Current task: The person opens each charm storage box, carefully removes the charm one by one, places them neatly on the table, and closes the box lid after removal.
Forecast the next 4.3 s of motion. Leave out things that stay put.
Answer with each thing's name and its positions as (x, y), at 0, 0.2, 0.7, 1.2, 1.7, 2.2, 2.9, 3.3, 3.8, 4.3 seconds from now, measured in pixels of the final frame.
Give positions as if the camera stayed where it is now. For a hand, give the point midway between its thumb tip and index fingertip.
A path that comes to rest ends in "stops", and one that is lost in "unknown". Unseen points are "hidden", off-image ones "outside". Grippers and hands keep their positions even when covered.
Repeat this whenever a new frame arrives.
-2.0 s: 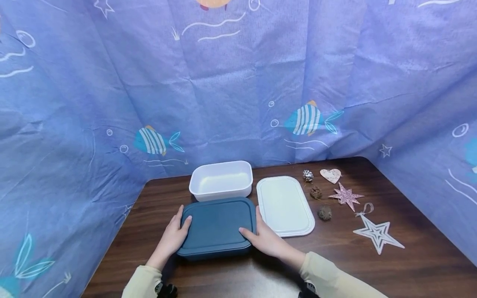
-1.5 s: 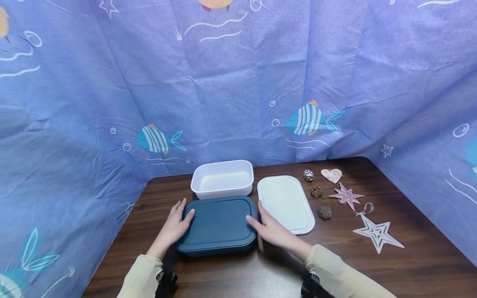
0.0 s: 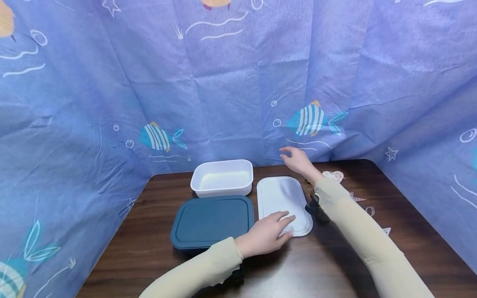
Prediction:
white plastic lid: (284, 205) (284, 205) (283, 206) (283, 207) (283, 212) (284, 215) (285, 201) (288, 186) (285, 167) (277, 153)
left hand: (295, 226) (297, 230) (294, 233) (294, 238) (291, 242) (291, 247) (288, 237) (290, 226) (282, 207) (262, 183)
right hand: (281, 153) (279, 158) (282, 173) (283, 179) (282, 181) unknown

